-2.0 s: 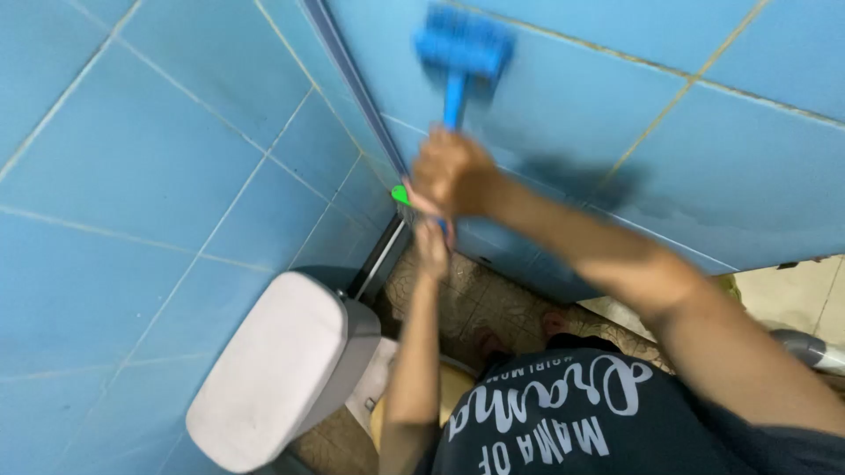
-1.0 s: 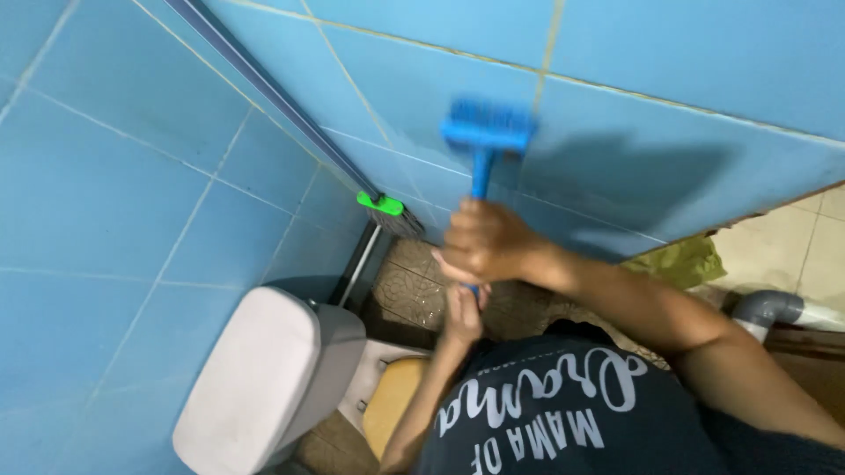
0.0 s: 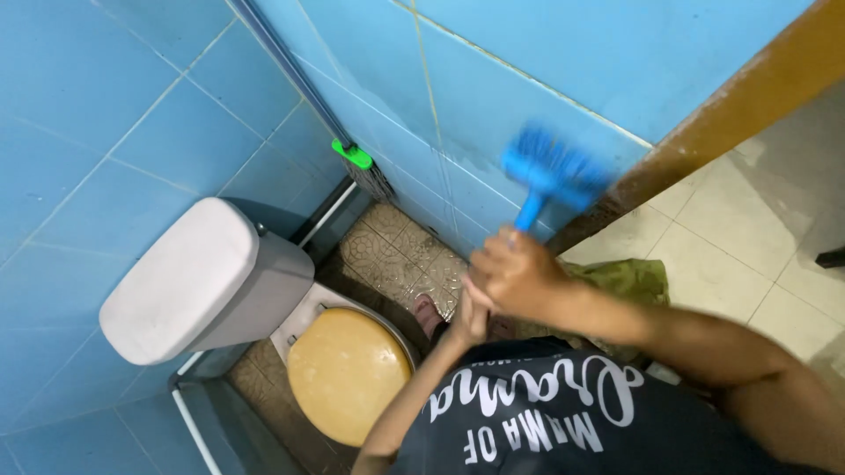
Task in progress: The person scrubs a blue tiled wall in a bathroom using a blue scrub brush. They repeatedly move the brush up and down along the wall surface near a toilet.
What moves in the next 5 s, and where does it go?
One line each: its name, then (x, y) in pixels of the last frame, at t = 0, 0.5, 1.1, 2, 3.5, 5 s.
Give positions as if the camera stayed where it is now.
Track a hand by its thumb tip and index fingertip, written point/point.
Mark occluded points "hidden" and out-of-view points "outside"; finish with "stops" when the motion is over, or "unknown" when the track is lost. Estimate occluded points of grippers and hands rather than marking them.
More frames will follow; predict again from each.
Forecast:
blue long-handled scrub brush: (539, 198) (580, 98) (432, 43) (359, 130) (367, 45) (533, 161)
left hand: (482, 295)/(488, 323) (471, 253)/(495, 234) (367, 193)/(398, 220) (351, 218)/(375, 236) (323, 192)/(324, 155) (459, 281)/(477, 312)
right hand: (462, 277)/(491, 282) (438, 233)/(474, 240) (321, 149)/(356, 163) (292, 174)/(315, 180) (277, 125)/(303, 133) (444, 251)/(471, 265)

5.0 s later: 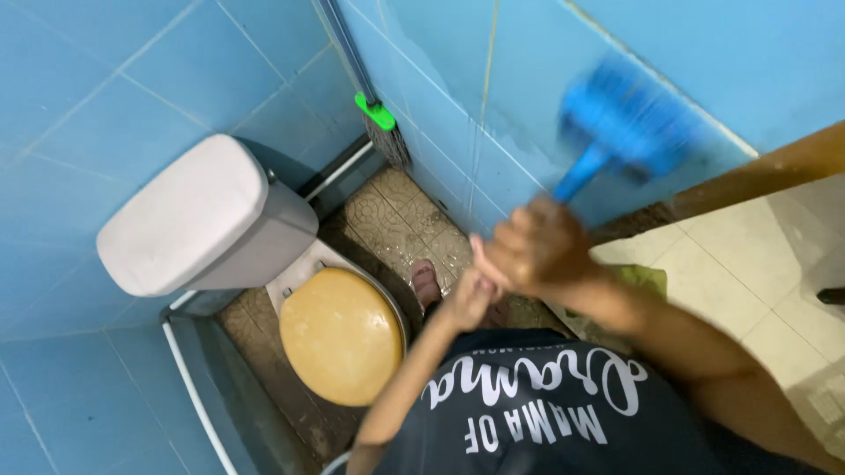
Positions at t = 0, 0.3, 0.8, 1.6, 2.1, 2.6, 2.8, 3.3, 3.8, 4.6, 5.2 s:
blue long-handled scrub brush: (594, 158) (564, 173) (547, 210) (421, 67) (403, 94) outside (394, 78) (440, 110) (515, 3) (555, 191) (574, 182)
left hand: (489, 273)/(497, 306) (465, 284)/(473, 308) (472, 292)/(476, 312) (360, 177)/(376, 207) (358, 193)/(375, 225) (348, 119)/(361, 149) (355, 179)/(377, 203) (393, 205)/(392, 198) (400, 176)/(410, 134) (471, 296)/(479, 314) (481, 284)/(487, 302)
right hand: (479, 240)/(505, 259) (466, 248)/(486, 257) (461, 263)/(485, 275) (328, 121)/(355, 137) (326, 134)/(349, 148) (284, 42)/(308, 60) (315, 120)/(338, 128) (361, 155)/(383, 166) (374, 117)/(407, 134) (464, 259)/(487, 274) (476, 266)/(495, 262)

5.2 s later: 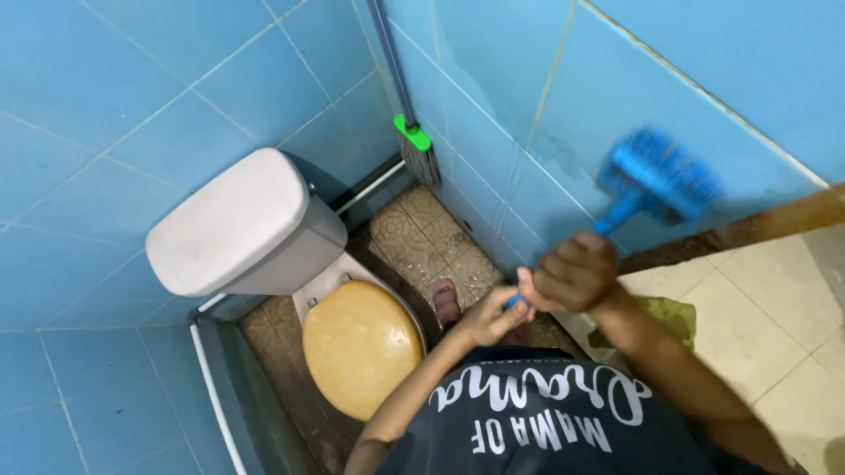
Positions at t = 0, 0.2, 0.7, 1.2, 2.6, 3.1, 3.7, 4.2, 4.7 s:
blue long-handled scrub brush: (627, 205) (634, 165) (521, 175) (467, 16) (441, 67) outside outside (553, 135) (579, 230)
left hand: (527, 299)/(530, 318) (504, 285)/(504, 302) (457, 269)/(459, 292) (392, 161)/(413, 198) (395, 180)/(422, 216) (396, 143)/(418, 184) (442, 182)/(449, 216) (463, 268)/(471, 297) (499, 324)/(504, 350)
right hand: (529, 280)/(546, 277) (526, 247)/(527, 229) (439, 223)/(461, 237) (366, 79)/(396, 104) (374, 122)/(398, 132) (374, 55)/(407, 80) (435, 77)/(470, 122) (466, 212)/(488, 225) (506, 285)/(525, 299)

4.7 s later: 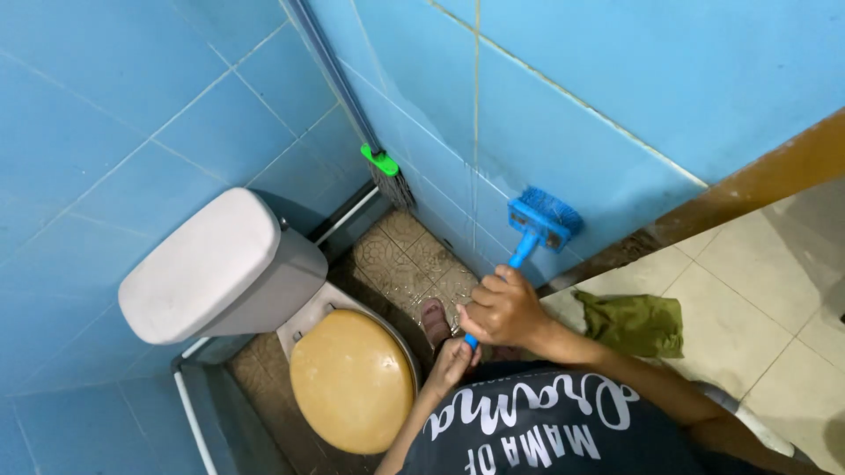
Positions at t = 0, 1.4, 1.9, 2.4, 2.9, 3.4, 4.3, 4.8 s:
blue long-handled scrub brush: (529, 240) (485, 197) (439, 162) (391, 27) (366, 67) (405, 159) (378, 19) (461, 125)
left hand: (465, 340)/(475, 365) (416, 297)/(421, 319) (390, 261)/(406, 293) (328, 186)/(348, 220) (320, 192)/(340, 225) (367, 252)/(387, 278) (326, 183)/(358, 221) (378, 248)/(401, 276)
right hand: (459, 303)/(480, 314) (400, 246)/(424, 263) (369, 217)/(392, 229) (288, 121)/(329, 141) (289, 138)/(320, 149) (349, 207)/(365, 213) (282, 114)/(318, 129) (367, 190)/(391, 203)

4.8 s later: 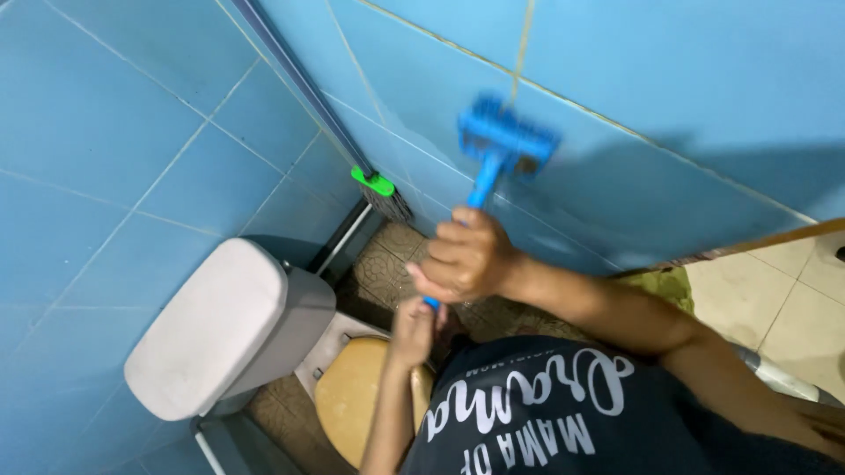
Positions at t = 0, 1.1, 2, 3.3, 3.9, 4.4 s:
blue long-handled scrub brush: (492, 166) (582, 262) (457, 101) (392, 54) (438, 48) (411, 140)
left hand: (419, 304)/(443, 325) (515, 363)/(527, 384) (379, 245)/(399, 271) (317, 206)/(343, 225) (328, 205)/(352, 222) (366, 254)/(383, 269)
right hand: (414, 261)/(439, 267) (525, 351)/(548, 353) (348, 204)/(386, 216) (277, 144)/(316, 152) (283, 133)/(330, 147) (337, 195)/(361, 201)

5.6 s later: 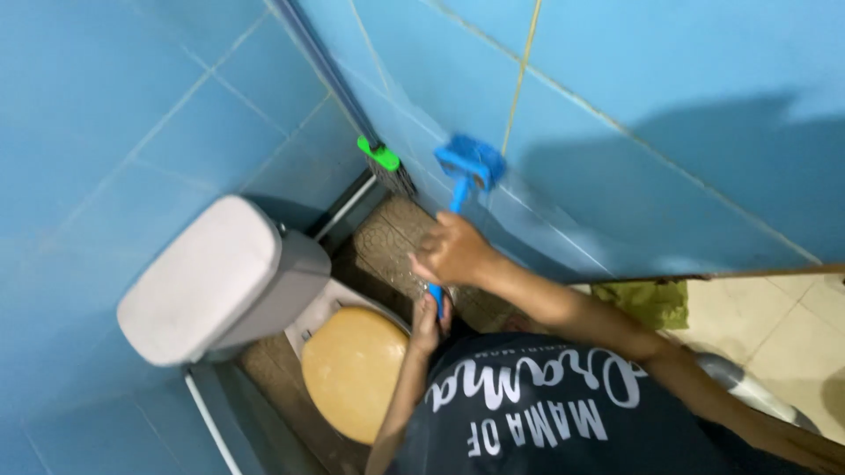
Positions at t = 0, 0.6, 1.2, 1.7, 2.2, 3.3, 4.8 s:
blue long-handled scrub brush: (462, 187) (499, 218) (451, 191) (384, 62) outside (409, 128) (617, 150)
left hand: (424, 294)/(451, 319) (452, 317)/(469, 341) (408, 289)/(427, 316) (345, 204)/(380, 229) (280, 127)/(321, 156) (371, 238)/(376, 256) (470, 304)/(484, 323)
right hand: (407, 254)/(429, 257) (440, 289)/(461, 292) (388, 253)/(408, 260) (307, 144)/(333, 162) (219, 49)/(272, 73) (323, 178)/(349, 194) (466, 277)/(500, 295)

